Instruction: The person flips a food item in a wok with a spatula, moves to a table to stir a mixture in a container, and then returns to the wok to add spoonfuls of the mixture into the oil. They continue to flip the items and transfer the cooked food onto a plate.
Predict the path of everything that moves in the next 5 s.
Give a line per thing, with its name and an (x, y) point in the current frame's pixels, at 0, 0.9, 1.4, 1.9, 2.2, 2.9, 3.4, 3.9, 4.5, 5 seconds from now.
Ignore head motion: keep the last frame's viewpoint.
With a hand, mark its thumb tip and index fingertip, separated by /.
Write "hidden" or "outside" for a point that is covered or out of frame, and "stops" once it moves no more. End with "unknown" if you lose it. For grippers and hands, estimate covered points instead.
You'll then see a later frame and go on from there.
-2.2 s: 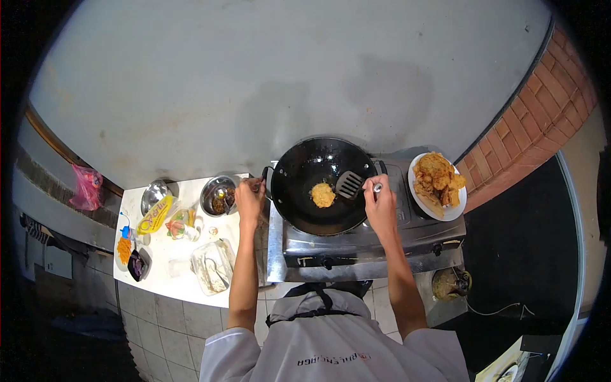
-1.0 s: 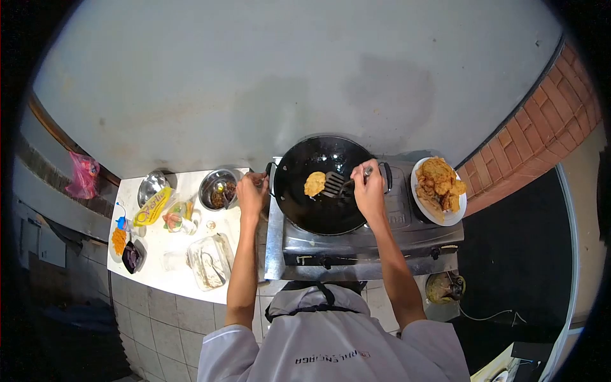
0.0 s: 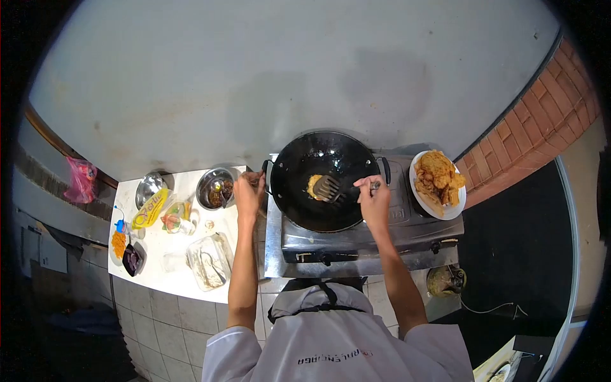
right hand: (364, 179)/(361, 185) (352, 172)/(356, 175) (368, 175)/(365, 180) (346, 178)/(352, 188) (347, 187)/(356, 195) (341, 188)/(350, 194) (347, 186)/(349, 196) (359, 190)/(354, 199) (352, 186)/(349, 196) (350, 185)/(350, 194)

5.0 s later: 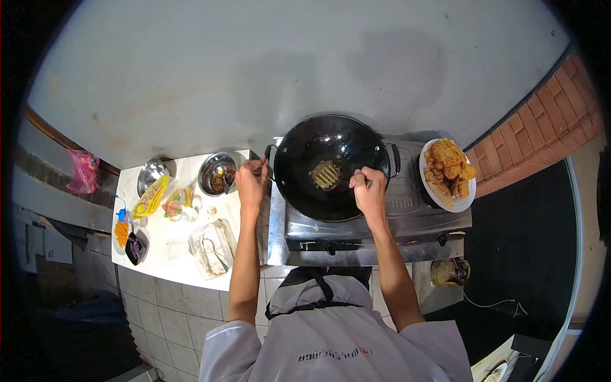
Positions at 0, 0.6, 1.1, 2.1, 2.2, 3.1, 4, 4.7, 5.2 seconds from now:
right hand: (358, 172)/(358, 183) (354, 172)/(357, 180) (355, 171)/(357, 181) (370, 164)/(364, 179) (369, 165)/(365, 180) (361, 170)/(366, 182) stops

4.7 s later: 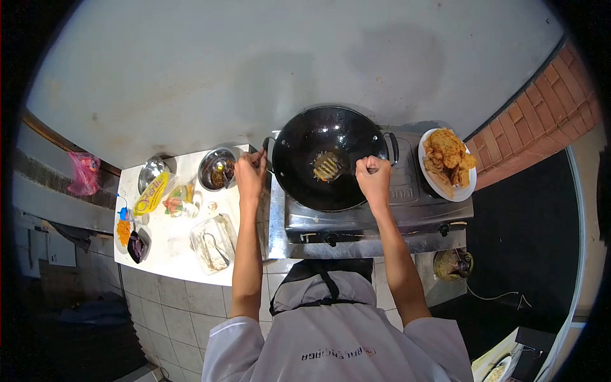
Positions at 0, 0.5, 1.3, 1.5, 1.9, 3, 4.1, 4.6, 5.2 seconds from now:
slotted metal spatula: (340, 168) (340, 168) (340, 168) (340, 169) (341, 168) (343, 168) (355, 170) (341, 157) (339, 147)
round golden fritter: (327, 167) (327, 167) (327, 167) (327, 167) (327, 167) (327, 167) (324, 164) (315, 156) (318, 165)
right hand: (360, 161)/(361, 169) (360, 160)/(364, 171) (360, 161)/(361, 171) (360, 161)/(362, 172) (359, 161)/(362, 171) (364, 157)/(363, 172) (365, 141)/(370, 157) (355, 127)/(357, 143) (360, 121)/(361, 139)

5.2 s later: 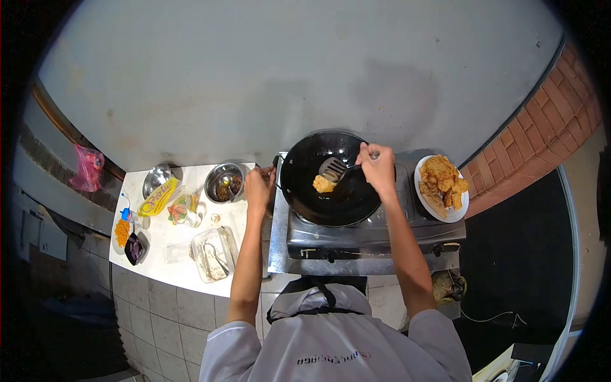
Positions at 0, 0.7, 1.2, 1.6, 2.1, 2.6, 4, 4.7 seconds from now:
slotted metal spatula: (344, 167) (363, 186) (358, 184) (350, 187) (342, 176) (333, 179) (331, 210) (329, 210)
round golden fritter: (324, 183) (329, 182) (329, 182) (325, 182) (317, 173) (310, 171) (311, 191) (310, 190)
right hand: (364, 145)/(363, 161) (373, 158)/(377, 170) (367, 154)/(372, 165) (363, 158)/(366, 170) (356, 152)/(359, 168) (346, 174)/(348, 187) (339, 239)/(340, 241) (338, 238)/(338, 238)

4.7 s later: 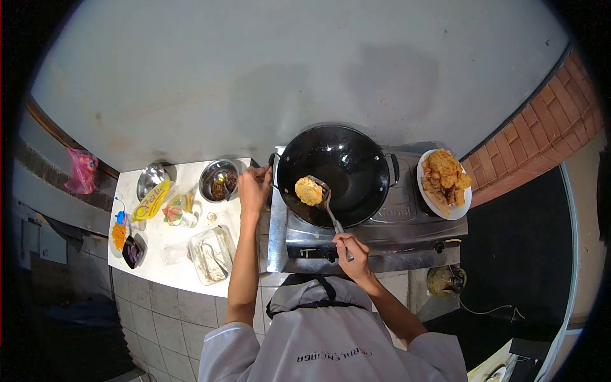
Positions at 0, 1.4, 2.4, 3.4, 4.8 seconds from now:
slotted metal spatula: (329, 211) (328, 211) (337, 213) (336, 209) (484, 210)
round golden fritter: (308, 191) (307, 190) (313, 195) (309, 193) (452, 188)
left hand: (269, 169)/(266, 169) (270, 169)/(266, 170) (270, 169)/(266, 167) (270, 170)/(266, 165) (311, 171)/(306, 162)
right hand: (339, 241)/(339, 241) (333, 243)/(336, 244) (352, 229)/(347, 235) (355, 220)/(352, 228) (511, 210)/(503, 216)

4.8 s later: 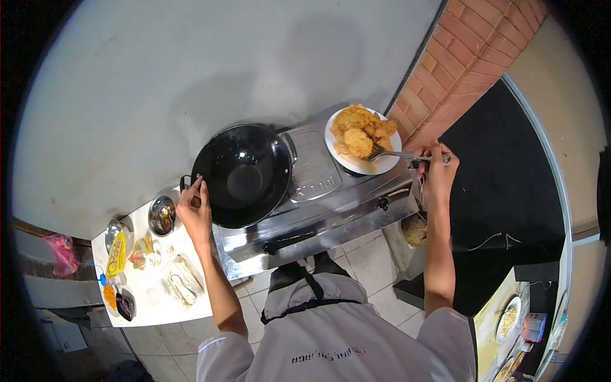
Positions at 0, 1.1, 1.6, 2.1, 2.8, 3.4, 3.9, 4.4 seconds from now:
slotted metal spatula: (396, 154) (412, 130) (420, 129) (284, 174) (276, 193) (266, 187) stops
left hand: (203, 184)/(198, 178) (237, 197)/(232, 195) (238, 208)/(232, 202) (215, 268)/(206, 261) (192, 310)/(190, 312) (178, 301)/(178, 298) (180, 298)/(180, 293) (174, 294)/(174, 288)
right hand: (433, 142)/(425, 152) (421, 129)/(420, 137) (451, 133)/(441, 143) (305, 195)/(300, 189) (313, 209)/(298, 207) (289, 239)/(277, 234) (230, 253)/(227, 248) (294, 205)/(306, 194)

